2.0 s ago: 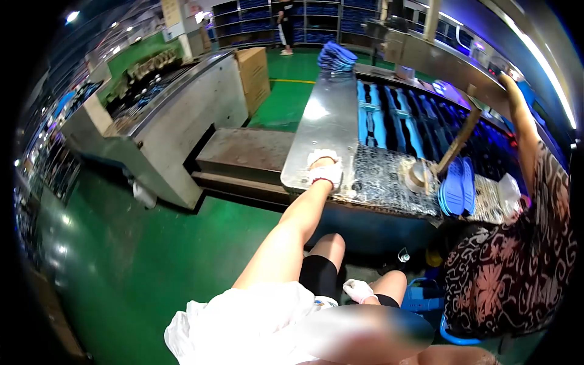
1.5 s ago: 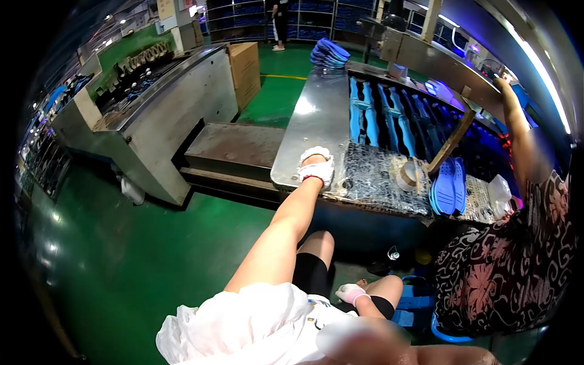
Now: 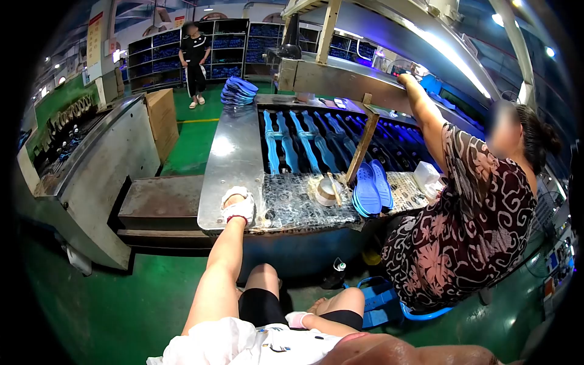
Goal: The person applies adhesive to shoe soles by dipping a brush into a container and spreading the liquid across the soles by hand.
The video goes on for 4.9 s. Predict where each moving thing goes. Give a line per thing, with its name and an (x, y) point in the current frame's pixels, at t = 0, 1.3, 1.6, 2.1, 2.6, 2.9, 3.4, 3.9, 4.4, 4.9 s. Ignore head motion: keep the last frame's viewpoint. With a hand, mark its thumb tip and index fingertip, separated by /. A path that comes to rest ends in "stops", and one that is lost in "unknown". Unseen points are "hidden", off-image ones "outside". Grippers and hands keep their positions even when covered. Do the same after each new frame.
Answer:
right hand: (284, 324)/(284, 324) (294, 314)/(296, 315) (296, 314)/(297, 316) (291, 319)/(293, 320) (286, 315)/(284, 313) (286, 314)/(285, 312) (291, 317)/(289, 315) stops

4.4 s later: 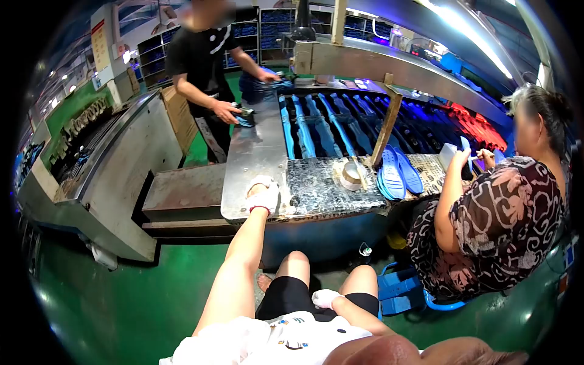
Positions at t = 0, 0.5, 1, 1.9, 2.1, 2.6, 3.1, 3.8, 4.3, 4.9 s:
wooden-handled glue brush: (360, 174) (360, 174) (360, 174) (360, 174) (360, 174) (360, 174) (360, 174) (362, 164) (362, 165) (372, 163)
left hand: (275, 184)/(269, 185) (274, 184)/(268, 184) (272, 182)/(268, 184) (268, 178)/(257, 166) (269, 178)/(257, 164) (275, 181)/(271, 177) (275, 200)/(270, 198) stops
right hand: (314, 303)/(314, 304) (314, 302)/(315, 303) (317, 294)/(316, 296) (315, 294)/(315, 295) (315, 294)/(315, 294) (319, 281)/(318, 281) (370, 197)/(376, 183) (366, 178)/(368, 168) (364, 157)/(366, 158) (371, 163)/(374, 159)

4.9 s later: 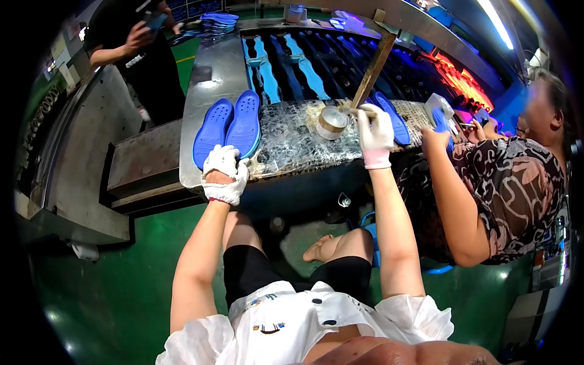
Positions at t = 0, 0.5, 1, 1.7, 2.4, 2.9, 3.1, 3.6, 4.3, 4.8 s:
wooden-handled glue brush: (358, 112) (364, 113) (360, 106) (355, 233) (357, 239) (347, 244) (353, 243) (356, 250) (358, 244) (353, 231)
blue shoe sole: (245, 125) (253, 170) (247, 177) (268, 173) (267, 183) (255, 184) (258, 187) (250, 190) (251, 181) (321, 179)
left hand: (241, 162)/(236, 154) (259, 201)/(255, 198) (217, 186)/(225, 188) (294, 198)/(270, 190) (298, 209)/(271, 199) (293, 208)/(262, 196) (300, 213)/(272, 202) (295, 214)/(277, 205) (299, 209)/(269, 192) (341, 207)/(332, 194)
right hand: (357, 113)/(362, 108) (364, 114)/(366, 111) (360, 108)/(363, 104) (363, 235)/(370, 230) (359, 239)/(366, 238) (355, 243)/(358, 243) (357, 244)/(362, 241) (361, 250)/(365, 248) (362, 247)/(367, 244) (359, 229)/(359, 227)

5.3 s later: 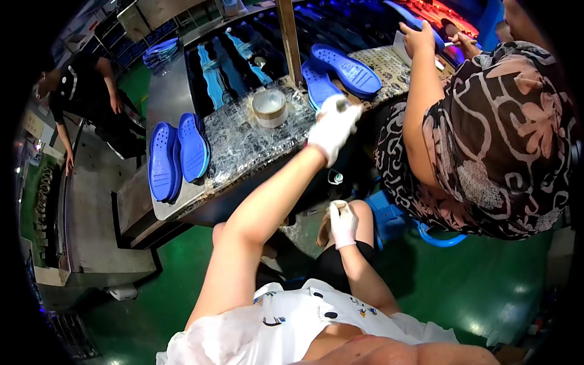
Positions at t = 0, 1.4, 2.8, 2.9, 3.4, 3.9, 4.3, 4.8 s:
wooden-handled glue brush: hidden (252, 107) (258, 258) (263, 257) (256, 259) (310, 231) stops
blue shoe sole: (163, 162) (154, 174) (171, 217) (171, 216) (175, 211) (197, 185) (331, 124) (313, 98)
left hand: (358, 110)/(345, 105) (151, 189)/(150, 190) (212, 239)/(194, 235) (213, 238)/(196, 234) (215, 233)/(194, 228) (228, 220)/(215, 212) (326, 147)/(322, 150) (216, 182)/(204, 171)
right hand: (332, 205)/(332, 204) (259, 106)/(261, 100) (270, 256)/(266, 258) (271, 255)/(269, 257) (268, 256)/(265, 258) (325, 231)/(323, 229) (323, 223)/(324, 222) (324, 220)/(324, 220)

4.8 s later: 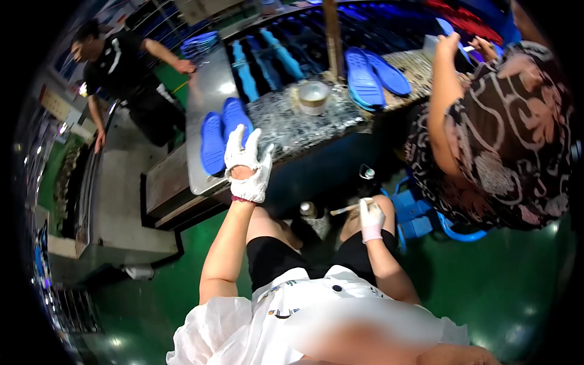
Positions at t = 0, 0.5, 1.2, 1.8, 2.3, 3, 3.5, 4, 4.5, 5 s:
wooden-handled glue brush: (350, 208) (353, 209) (346, 203) (311, 215) (321, 218) (319, 221) (325, 220) (359, 211) stops
blue shoe sole: (237, 120) (229, 170) (214, 186) (227, 187) (230, 189) (234, 194) (235, 192) (329, 150) (388, 65) (385, 71)
left hand: (270, 146)/(261, 134) (236, 188)/(234, 186) (259, 194)/(243, 189) (273, 196)/(248, 185) (276, 197)/(252, 187) (280, 196)/(264, 186) (281, 196)/(263, 188) (348, 179)/(342, 170) (401, 83)/(396, 87) (213, 142)/(191, 148)
right hand: (362, 201)/(362, 202) (362, 200)/(361, 203) (365, 212)/(360, 201) (325, 218)/(320, 214) (332, 221)/(327, 218) (333, 223)/(329, 220) (336, 225)/(334, 221) (369, 206)/(369, 205) (371, 198)/(370, 198) (370, 200)/(369, 201)

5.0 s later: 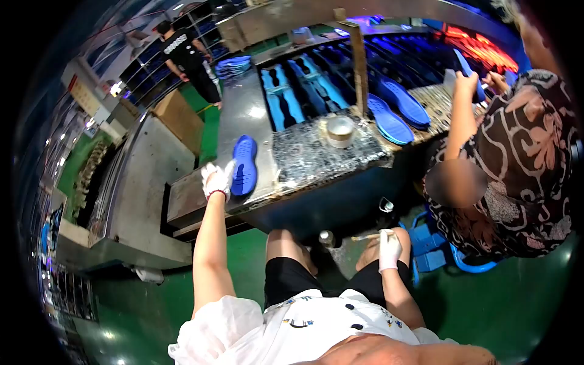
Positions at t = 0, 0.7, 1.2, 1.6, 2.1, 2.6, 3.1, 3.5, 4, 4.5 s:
wooden-handled glue brush: (370, 237) (366, 236) (340, 238) (343, 241) (346, 248) (359, 236) (351, 243) (364, 235) (360, 243) (360, 241)
blue shoe sole: (244, 165) (194, 192) (246, 218) (251, 222) (252, 218) (263, 218) (264, 223) (248, 212) (225, 206) (398, 175)
left hand: (238, 163)/(216, 166) (214, 197)/(208, 198) (282, 224)/(264, 214) (289, 228)/(268, 214) (289, 223)/(265, 210) (297, 226)/(268, 211) (301, 229)/(283, 219) (266, 213)/(258, 207) (235, 216)/(246, 207) (398, 180)/(389, 184)
right hand: (382, 232)/(380, 232) (381, 232)/(380, 231) (352, 246)/(351, 240) (356, 248)/(355, 244) (356, 253)/(354, 248) (369, 244)/(367, 241) (361, 250)/(362, 246) (375, 238)/(374, 234) stops

